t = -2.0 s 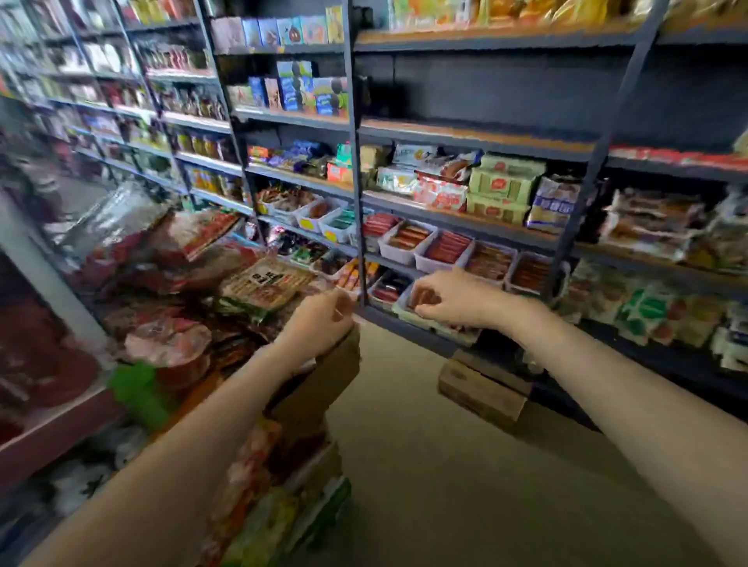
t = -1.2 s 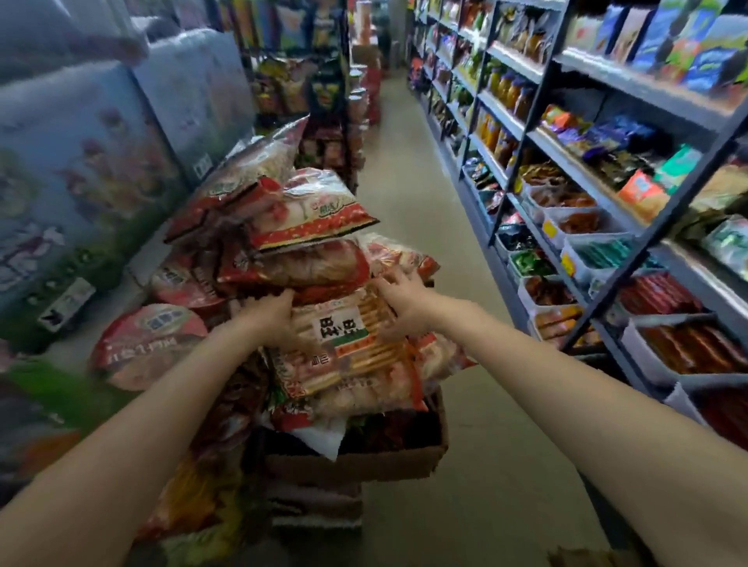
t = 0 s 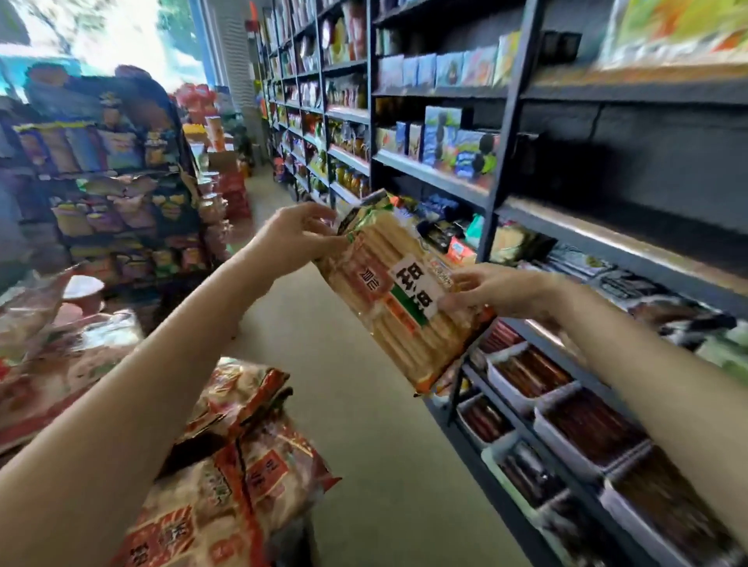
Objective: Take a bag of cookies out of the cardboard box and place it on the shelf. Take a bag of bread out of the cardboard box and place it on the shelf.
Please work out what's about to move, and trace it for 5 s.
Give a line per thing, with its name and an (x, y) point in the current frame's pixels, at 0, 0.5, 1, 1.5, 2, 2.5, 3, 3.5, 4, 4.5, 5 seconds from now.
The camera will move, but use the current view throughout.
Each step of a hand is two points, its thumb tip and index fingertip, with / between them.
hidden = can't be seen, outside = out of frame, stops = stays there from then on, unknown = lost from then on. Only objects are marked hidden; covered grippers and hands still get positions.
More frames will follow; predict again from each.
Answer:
yellow rice cracker bag with green and orange trim: (400, 292) (591, 277) (650, 232) outside outside outside outside outside outside stops
red-edged bag of round rice cakes: (187, 520) (187, 520) (187, 520) (187, 520) (187, 520) (187, 520) (187, 520) (187, 520) (187, 520) (187, 520) (152, 566)
left hand: (350, 242)/(343, 219) (575, 277)/(550, 263) (624, 244)/(618, 247) outside outside outside outside outside outside (397, 335)/(392, 339) (142, 493)/(139, 491)
right hand: (436, 309)/(424, 302) (611, 242)/(601, 222) (705, 219)/(688, 222) outside outside outside outside outside outside (414, 302)/(405, 307) (180, 454)/(187, 445)

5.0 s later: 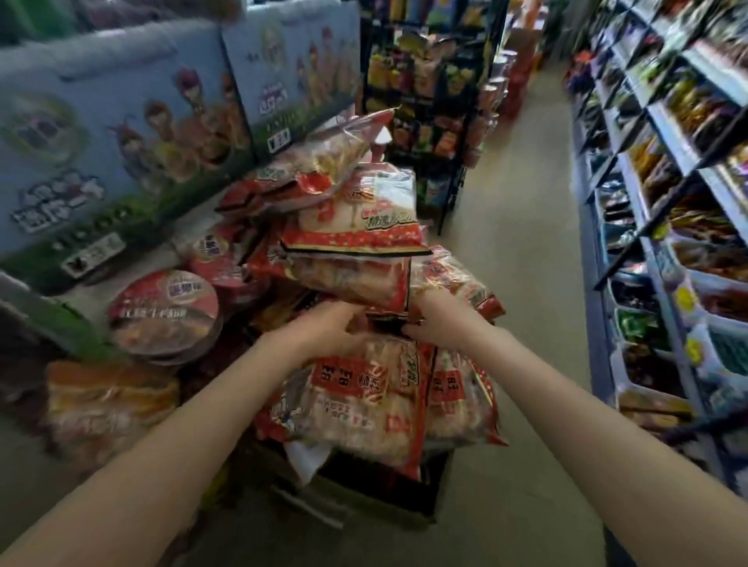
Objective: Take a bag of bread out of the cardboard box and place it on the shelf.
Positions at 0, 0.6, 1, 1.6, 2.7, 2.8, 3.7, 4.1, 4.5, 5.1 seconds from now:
red-edged bag of round rice cakes: (351, 389) (344, 398) (446, 417) hidden hidden hidden hidden hidden hidden hidden
left hand: (369, 336)/(366, 331) (319, 337)/(300, 333) (484, 319)/(477, 324) outside unknown
right hand: (404, 326)/(410, 321) (407, 372)/(417, 352) (493, 369)/(485, 326) unknown

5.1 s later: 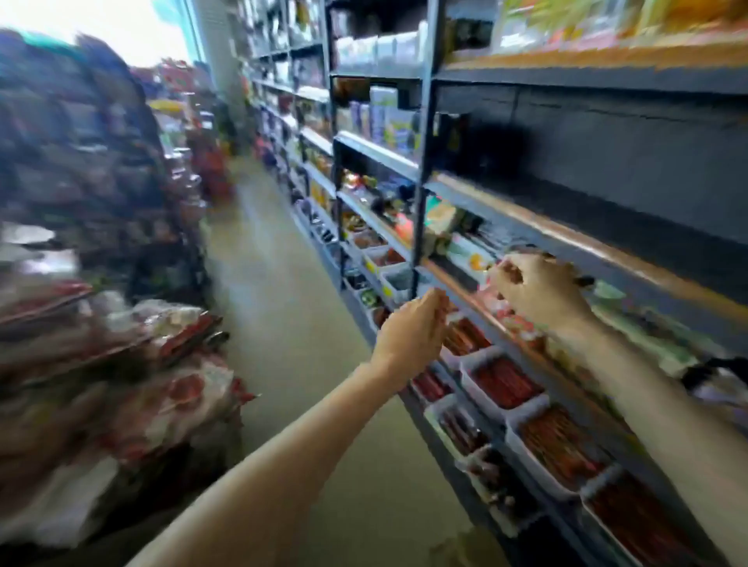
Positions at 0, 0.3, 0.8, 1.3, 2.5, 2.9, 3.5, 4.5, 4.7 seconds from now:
red-edged bag of round rice cakes: (175, 403) (175, 403) (188, 395) (253, 306) hidden outside outside hidden hidden
left hand: (435, 309)/(439, 303) (131, 392)/(129, 380) (160, 380)/(163, 362) (227, 306)/(241, 304) unknown
right hand: (491, 267)/(500, 287) (212, 363)/(219, 359) (216, 383)/(233, 381) (281, 264)/(275, 264) outside outside outside outside (622, 279)/(598, 267)

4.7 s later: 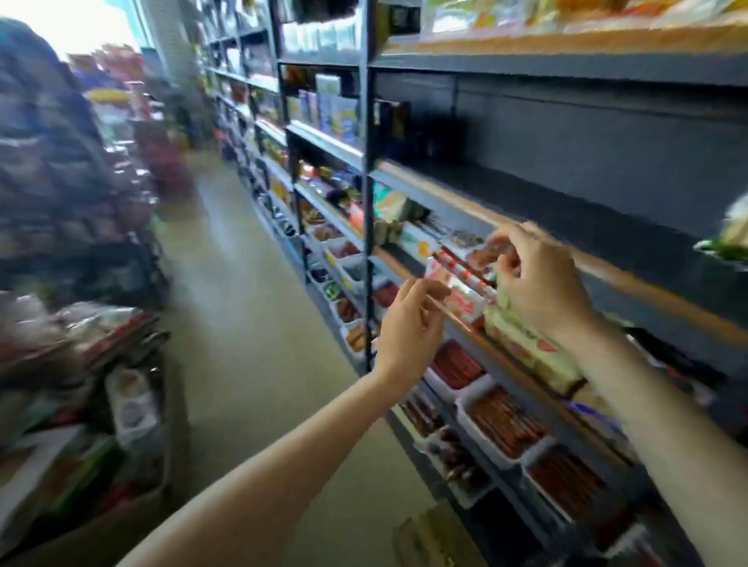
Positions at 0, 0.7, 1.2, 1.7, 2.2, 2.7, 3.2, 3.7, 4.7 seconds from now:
red-edged bag of round rice cakes: outside outside outside (28, 198) (372, 247) outside outside outside hidden
left hand: (430, 310)/(446, 297) outside outside outside (333, 229)/(331, 224) outside outside outside (247, 306)/(257, 280)
right hand: (509, 254)/(491, 244) outside/(6, 280) outside (29, 182)/(38, 174) (426, 275)/(436, 267) outside unknown

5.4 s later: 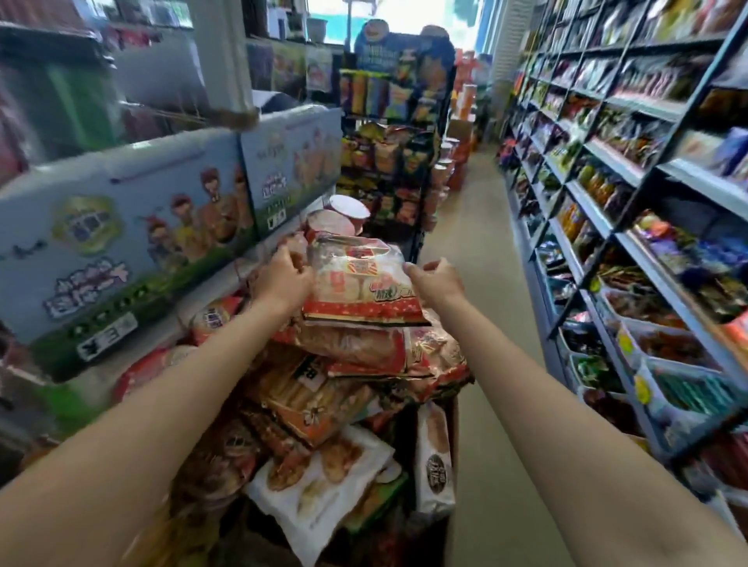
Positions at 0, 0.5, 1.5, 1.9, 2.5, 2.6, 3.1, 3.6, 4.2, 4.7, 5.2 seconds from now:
red-edged bag of round rice cakes: (362, 281) (488, 225) hidden hidden hidden hidden hidden hidden hidden hidden hidden
left hand: (313, 260)/(297, 257) (448, 237)/(437, 201) unknown
right hand: (402, 260)/(423, 267) (493, 284)/(506, 266) unknown

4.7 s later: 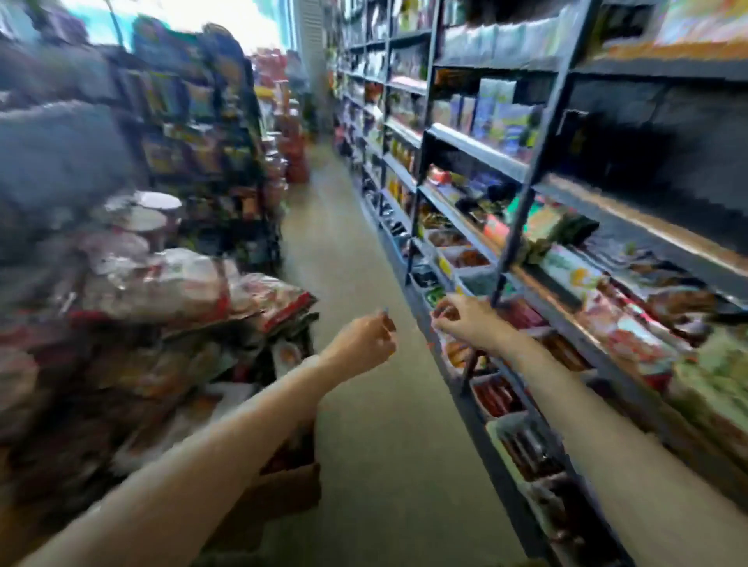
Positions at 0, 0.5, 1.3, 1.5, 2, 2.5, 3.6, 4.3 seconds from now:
red-edged bag of round rice cakes: (158, 290) (158, 290) (174, 273) (196, 254) (411, 251) outside hidden hidden
left hand: (390, 341)/(391, 330) (169, 319)/(167, 309) (168, 267)/(143, 262) (174, 252)/(156, 242) (360, 259)/(343, 261) (737, 356)/(743, 342) unknown
right hand: (438, 323)/(437, 320) (240, 283)/(250, 285) (209, 267)/(221, 272) (230, 249)/(237, 253) (457, 241)/(485, 226) outside unknown

